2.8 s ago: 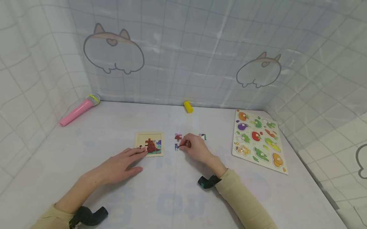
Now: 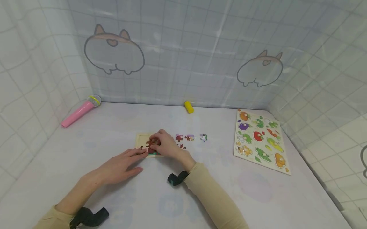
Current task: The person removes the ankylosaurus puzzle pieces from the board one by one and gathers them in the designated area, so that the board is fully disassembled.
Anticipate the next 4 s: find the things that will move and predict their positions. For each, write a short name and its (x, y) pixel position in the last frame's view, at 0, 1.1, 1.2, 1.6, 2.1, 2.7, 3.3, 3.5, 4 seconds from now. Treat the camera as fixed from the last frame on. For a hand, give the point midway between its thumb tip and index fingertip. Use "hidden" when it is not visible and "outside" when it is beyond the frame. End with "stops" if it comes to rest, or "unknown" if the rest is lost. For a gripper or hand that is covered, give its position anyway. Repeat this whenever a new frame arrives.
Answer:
dark red cross-shaped puzzle piece: (150, 144) (150, 142) (150, 142) (151, 142) (151, 142) (153, 143) (183, 142) (192, 144) (192, 147)
right hand: (144, 143) (144, 143) (144, 142) (144, 142) (144, 140) (147, 139) (179, 140) (188, 140) (187, 144)

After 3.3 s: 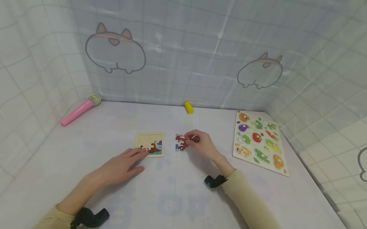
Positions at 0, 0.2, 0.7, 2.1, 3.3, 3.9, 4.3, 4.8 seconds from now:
dark red cross-shaped puzzle piece: (183, 142) (192, 144) stops
right hand: (180, 140) (189, 140) (187, 144) (186, 146) (187, 148) (154, 142) (150, 146) (150, 146)

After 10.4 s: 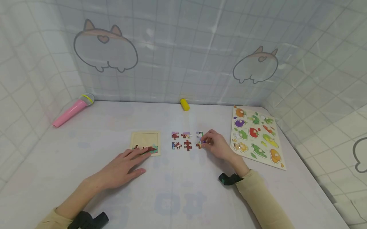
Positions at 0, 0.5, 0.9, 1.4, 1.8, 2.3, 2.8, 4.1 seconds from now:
right hand: (196, 144) (196, 144) (197, 145) (197, 145) (192, 144) (149, 150) (131, 150) (130, 151)

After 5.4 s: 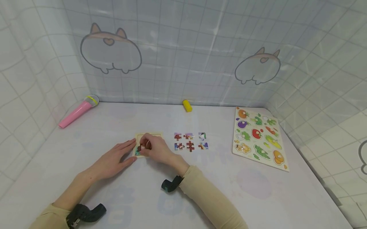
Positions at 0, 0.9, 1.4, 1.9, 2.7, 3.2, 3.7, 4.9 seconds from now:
green and red corner puzzle piece: (139, 151) (141, 149) (168, 149) (179, 157) stops
right hand: (134, 149) (138, 146) (163, 146) (174, 155) (174, 157) (175, 157) (175, 157) (175, 154)

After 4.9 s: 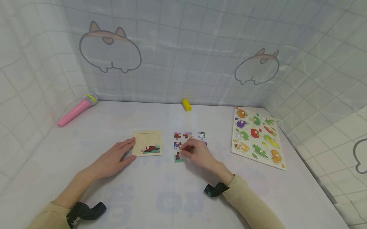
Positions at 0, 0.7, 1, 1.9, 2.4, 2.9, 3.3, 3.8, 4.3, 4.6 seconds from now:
right hand: (175, 153) (154, 144) (143, 145) (140, 150) (140, 151) (141, 151) (140, 151) (141, 149) stops

